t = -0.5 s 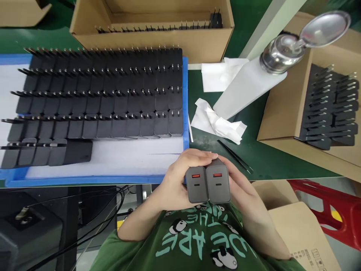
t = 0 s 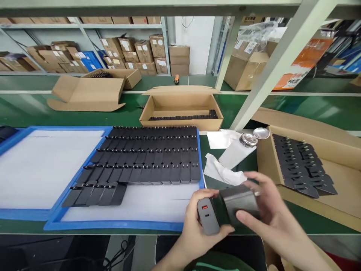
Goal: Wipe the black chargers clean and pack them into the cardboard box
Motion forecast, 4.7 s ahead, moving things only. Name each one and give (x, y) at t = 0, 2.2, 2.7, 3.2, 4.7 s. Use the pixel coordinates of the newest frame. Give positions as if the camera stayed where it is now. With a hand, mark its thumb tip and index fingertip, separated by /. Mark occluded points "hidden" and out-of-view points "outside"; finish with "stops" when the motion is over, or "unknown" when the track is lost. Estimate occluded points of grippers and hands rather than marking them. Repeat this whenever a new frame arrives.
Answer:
black charger: (208, 216) (219, 219) (221, 222) (235, 244) hidden
left hand: (233, 230)/(215, 197) (239, 232)/(228, 203) (240, 236)/(230, 205) (264, 270)/(247, 218) (178, 188)/(171, 162)

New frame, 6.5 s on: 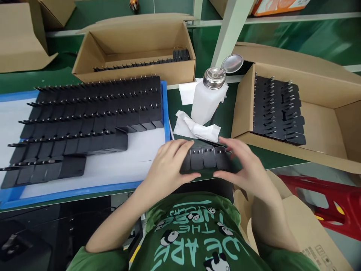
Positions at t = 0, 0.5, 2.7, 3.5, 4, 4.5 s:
pair of black chargers: (216, 158) (215, 158) (215, 158) (215, 158) (207, 156) (207, 156)
left hand: (197, 172)/(195, 145) (195, 171)/(191, 142) (177, 36)/(172, 27) (187, 170)/(191, 136) (185, 168)/(175, 134) (169, 159)/(169, 148)
right hand: (215, 169)/(219, 140) (231, 158)/(227, 147) (243, 164)/(239, 166) (210, 171)/(209, 143) (221, 145)/(217, 133) (201, 135)/(202, 132)

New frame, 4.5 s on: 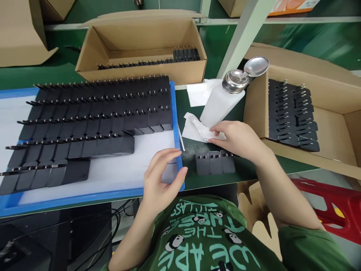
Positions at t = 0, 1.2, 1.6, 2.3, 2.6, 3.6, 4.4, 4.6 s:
crumpled white wipe: (211, 135) (232, 194) (288, 128) (237, 81) (263, 139) (208, 144) (226, 151) (231, 153)
left hand: (181, 165)/(182, 154) (219, 186)/(227, 193) (191, 174)/(196, 169) (184, 167)/(185, 161) (208, 175)/(199, 149) (230, 180)/(238, 175) (230, 177)/(237, 175) (229, 175)/(237, 174)
right hand: (211, 139)/(212, 135) (226, 188)/(214, 177) (259, 133)/(263, 128) (252, 79)/(231, 82) (265, 149)/(259, 133) (219, 144)/(204, 149) (221, 153)/(219, 159) unknown

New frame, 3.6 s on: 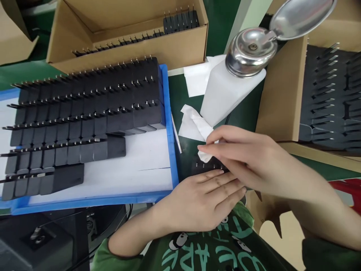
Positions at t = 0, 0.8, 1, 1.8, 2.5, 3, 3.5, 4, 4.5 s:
black charger: (197, 167) (197, 167) (197, 167) (197, 167) hidden hidden (202, 174) (201, 175) (197, 175)
pair of black chargers: (215, 165) (215, 165) (215, 165) (215, 165) (224, 175) (224, 175) (223, 173) stops
crumpled white wipe: (205, 154) (231, 157) (238, 159) (270, 174) (251, 206) (241, 203) (233, 182) (223, 183) (207, 165)
left hand: (235, 198)/(246, 190) (234, 195)/(245, 190) (234, 193)/(245, 189) (220, 207)/(213, 149) (227, 183)/(234, 155) (228, 185)/(236, 153) (222, 184)/(227, 145) (219, 182)/(224, 145) (205, 178)/(212, 147)
right hand: (220, 156)/(199, 161) (224, 161)/(223, 167) unknown

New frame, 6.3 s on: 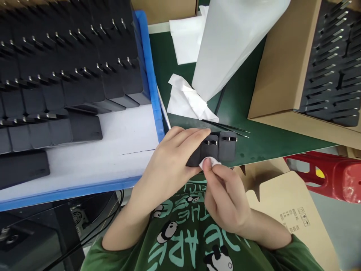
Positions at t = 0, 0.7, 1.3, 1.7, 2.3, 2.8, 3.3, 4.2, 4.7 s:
black charger: (195, 156) (192, 152) hidden hidden hidden hidden (191, 152) (186, 197) (189, 223)
pair of black chargers: (218, 147) (218, 147) (217, 151) (217, 150) (216, 150) (218, 147) (218, 150) (291, 197) (267, 193)
crumpled white wipe: (209, 162) (262, 151) (228, 170) (229, 151) (221, 148) (223, 154) (231, 133) stops
left hand: (202, 157)/(210, 131) (202, 169)/(208, 121) (220, 157)/(226, 133) (222, 160)/(225, 131) (219, 157)/(224, 130) (217, 153)/(225, 129) (202, 164)/(200, 121) (172, 255)/(161, 157) outside/(172, 173)
right hand: (211, 178)/(210, 161) (269, 164)/(260, 158) (243, 173)/(231, 169) (239, 160)/(231, 152) (239, 162)/(223, 159) (237, 168)/(227, 160) (239, 157)/(253, 129) (341, 221)/(253, 136) (315, 206)/(237, 142)

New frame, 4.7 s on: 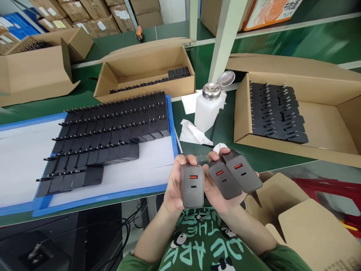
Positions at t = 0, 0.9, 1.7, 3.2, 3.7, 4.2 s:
black charger: (192, 186) (198, 185) (187, 187) hidden (200, 172) (200, 168)
pair of black chargers: (235, 175) (238, 174) (233, 176) (309, 94) (302, 96) (302, 96)
left hand: (185, 207)/(184, 167) (194, 207)/(189, 168) (174, 190)/(186, 166) unknown
right hand: (255, 176)/(218, 151) (257, 178)/(223, 148) (258, 177)/(230, 155) (299, 98)/(301, 89) (302, 91)/(325, 76) (306, 80)/(317, 73)

